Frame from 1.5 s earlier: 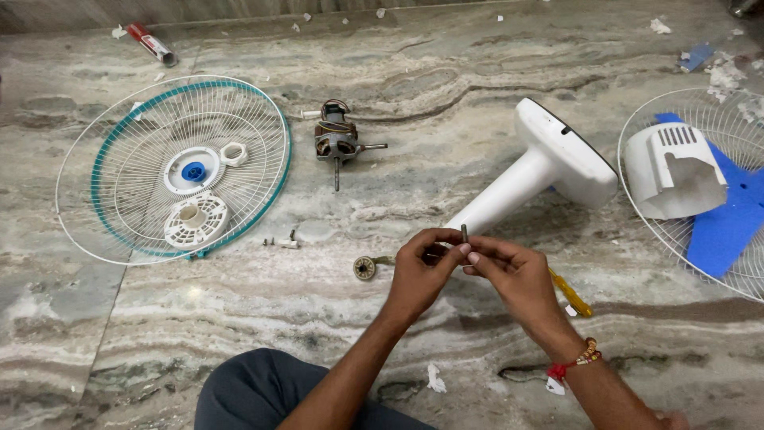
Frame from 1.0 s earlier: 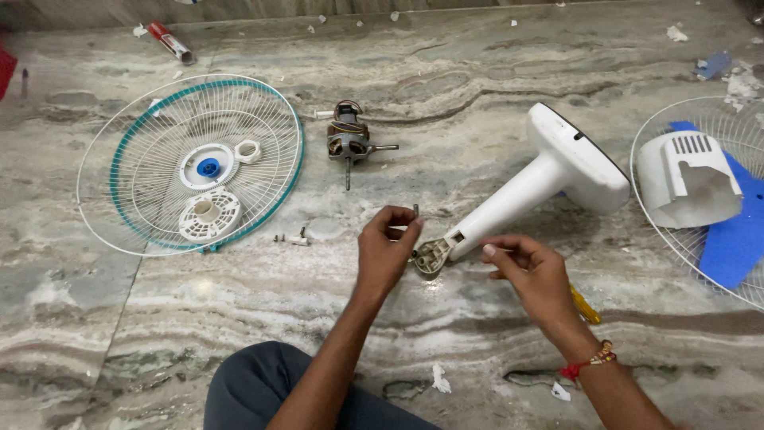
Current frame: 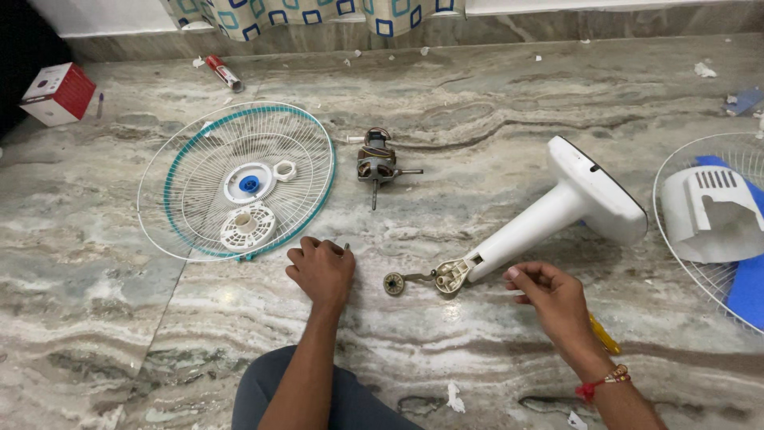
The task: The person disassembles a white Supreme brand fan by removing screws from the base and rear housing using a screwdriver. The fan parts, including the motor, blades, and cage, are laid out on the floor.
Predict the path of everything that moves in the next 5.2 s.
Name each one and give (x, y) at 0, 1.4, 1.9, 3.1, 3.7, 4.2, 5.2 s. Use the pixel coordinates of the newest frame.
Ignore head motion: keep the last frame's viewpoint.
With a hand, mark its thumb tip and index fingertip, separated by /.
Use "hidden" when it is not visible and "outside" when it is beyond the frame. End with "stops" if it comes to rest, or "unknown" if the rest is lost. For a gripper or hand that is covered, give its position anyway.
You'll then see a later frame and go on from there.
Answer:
white neck bracket with metal link: (445, 277) (460, 269) (462, 266) (464, 271) (456, 267) (451, 242) (420, 221)
left hand: (345, 252)/(339, 254) (483, 291)/(466, 242) (480, 281)/(470, 243) (476, 282)/(473, 248) (475, 275)/(469, 247) (454, 241)/(450, 225) (429, 234)/(404, 201)
right hand: (514, 275)/(511, 272) (525, 268)/(521, 266) (515, 271)/(525, 246) (561, 252)/(576, 214) (546, 261)/(561, 219) (568, 243)/(582, 222) (573, 241)/(584, 224)

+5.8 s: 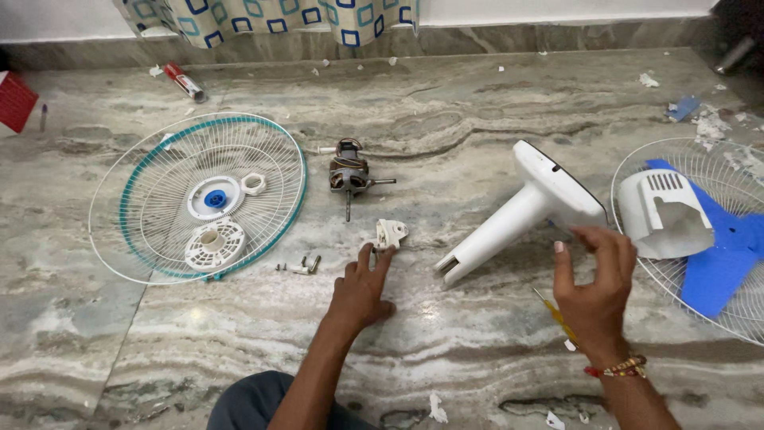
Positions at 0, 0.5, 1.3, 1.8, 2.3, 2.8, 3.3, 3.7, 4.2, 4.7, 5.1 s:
white fan base with stand: (534, 204) (534, 204) (548, 220) (558, 246) (556, 232) (575, 218) (560, 208) (560, 209) (549, 198) (511, 225) (492, 228)
white neck bracket with metal link: (388, 236) (400, 222) (409, 212) stops
left hand: (387, 312)/(388, 249) (389, 271)/(390, 240) (449, 280)/(427, 224) (465, 304)/(431, 247) (457, 294)/(445, 259) (463, 274)/(449, 242) (462, 259)/(445, 235) (485, 242)/(465, 216) (492, 235)/(443, 179) (484, 310)/(454, 236) (463, 302)/(470, 265)
right hand: (560, 248)/(573, 232) (570, 255)/(618, 210) (581, 249)/(605, 238) (595, 288)/(609, 266) (597, 274)/(616, 253) (623, 253)/(646, 234) (579, 274)/(606, 245) (574, 272)/(587, 258) (593, 260)/(597, 243) (570, 268)/(552, 267) (544, 275)/(533, 261)

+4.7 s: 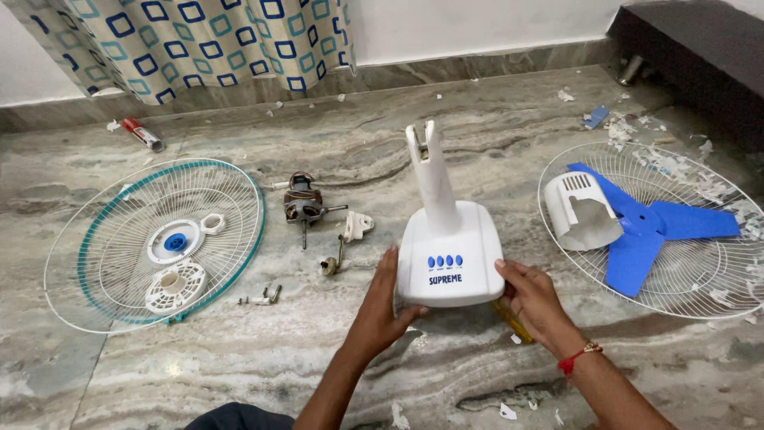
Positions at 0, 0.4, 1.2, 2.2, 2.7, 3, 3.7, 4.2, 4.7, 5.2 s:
white fan base with stand: (445, 231) (431, 235) (420, 232) (438, 224) (438, 224) (439, 223) (441, 228) (453, 239) (458, 244) (458, 244)
left hand: (428, 311)/(393, 246) (411, 307)/(414, 271) (409, 304)/(404, 267) (411, 288)/(381, 253) (406, 279)/(380, 249) (412, 294)/(391, 256) (403, 282)/(389, 254) (413, 282)/(394, 241) (417, 290)/(389, 237) (392, 299)/(365, 253)
right hand: (503, 265)/(490, 266) (483, 274)/(475, 262) (486, 281)/(486, 272) (515, 272)/(527, 252) (461, 292)/(487, 249) (467, 287)/(481, 245) (489, 268)/(496, 238) (495, 258)/(523, 214) (513, 255)/(536, 213) (535, 293)/(541, 269)

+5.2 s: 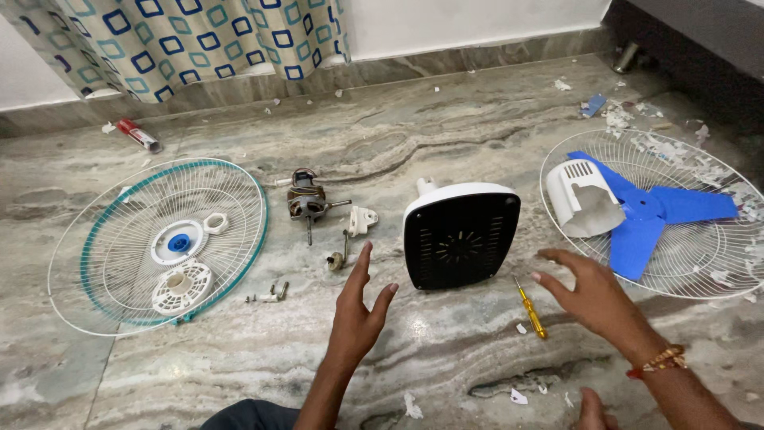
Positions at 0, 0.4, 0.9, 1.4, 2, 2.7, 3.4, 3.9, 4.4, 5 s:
white fan base with stand: (460, 232) (460, 232) (460, 232) (460, 232) (455, 229) (440, 248) (439, 253) (436, 250) (437, 249) (432, 236)
yellow screwdriver: (531, 311) (535, 312) (540, 281) (515, 229) (475, 243) (496, 253) (480, 257) (470, 258) (471, 256) (467, 243)
left hand: (396, 286)/(368, 241) (394, 278)/(372, 239) (380, 269)/(384, 266) (392, 256)/(378, 251) (425, 253)/(401, 206) (415, 288)/(379, 259) (408, 280)/(389, 231) (405, 280)/(391, 224) (408, 276)/(393, 227) (399, 262)/(361, 217)
right hand: (536, 276)/(541, 252) (525, 301)/(541, 296) (535, 272)/(545, 270) (521, 232)/(528, 221) (483, 259)/(484, 244) (480, 255)/(494, 214) (475, 265)/(483, 213) (473, 267)/(474, 215) (473, 266)/(479, 217) (478, 258)/(473, 235)

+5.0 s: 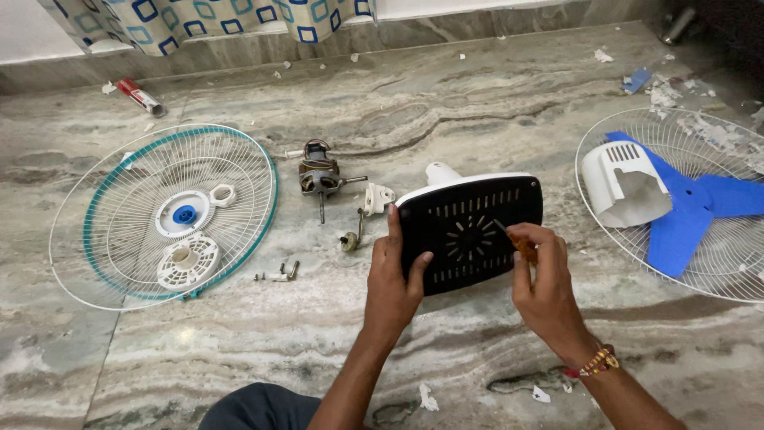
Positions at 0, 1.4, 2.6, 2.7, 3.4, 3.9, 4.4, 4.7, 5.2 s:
white fan base with stand: (467, 228) (488, 232) stops
yellow screwdriver: (519, 242) (483, 255) (452, 255) (450, 257) (463, 282) (461, 272) (466, 271) (459, 260) (454, 259)
left hand: (428, 253)/(390, 203) (455, 265)/(424, 210) (439, 268)/(419, 220) (441, 268)/(422, 220) (429, 274)/(423, 222) (440, 272)/(424, 222) stops
right hand: (517, 254)/(513, 229) (483, 259)/(481, 238) (456, 266)/(455, 269) (448, 271)/(441, 282) (458, 264)/(438, 277) (453, 276)/(457, 260) (458, 277)/(456, 275) (467, 271)/(455, 285) (463, 265)/(448, 284)

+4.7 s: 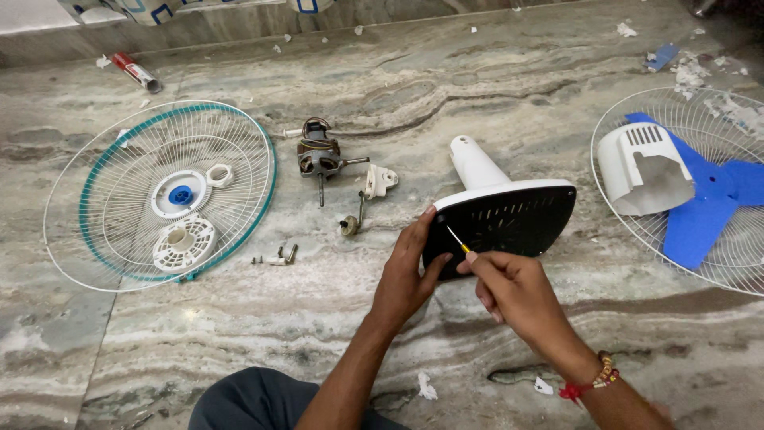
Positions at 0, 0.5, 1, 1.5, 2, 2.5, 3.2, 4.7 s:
yellow screwdriver: (466, 248) (461, 247) (461, 246) (463, 243) (463, 246) (473, 263) (469, 243) (468, 242)
left hand: (449, 257)/(431, 204) (450, 258)/(434, 205) (451, 259)/(434, 207) (448, 258)/(435, 206) (449, 259)/(434, 206) (446, 254)/(432, 208) (442, 250)/(427, 199) (435, 252)/(426, 203)
right hand: (474, 259)/(460, 274) (470, 253)/(453, 273) (468, 255)/(454, 270) (472, 248)/(456, 264) (467, 266)/(479, 248) (465, 268)/(471, 256) (471, 258)/(470, 263) (470, 255)/(466, 262)

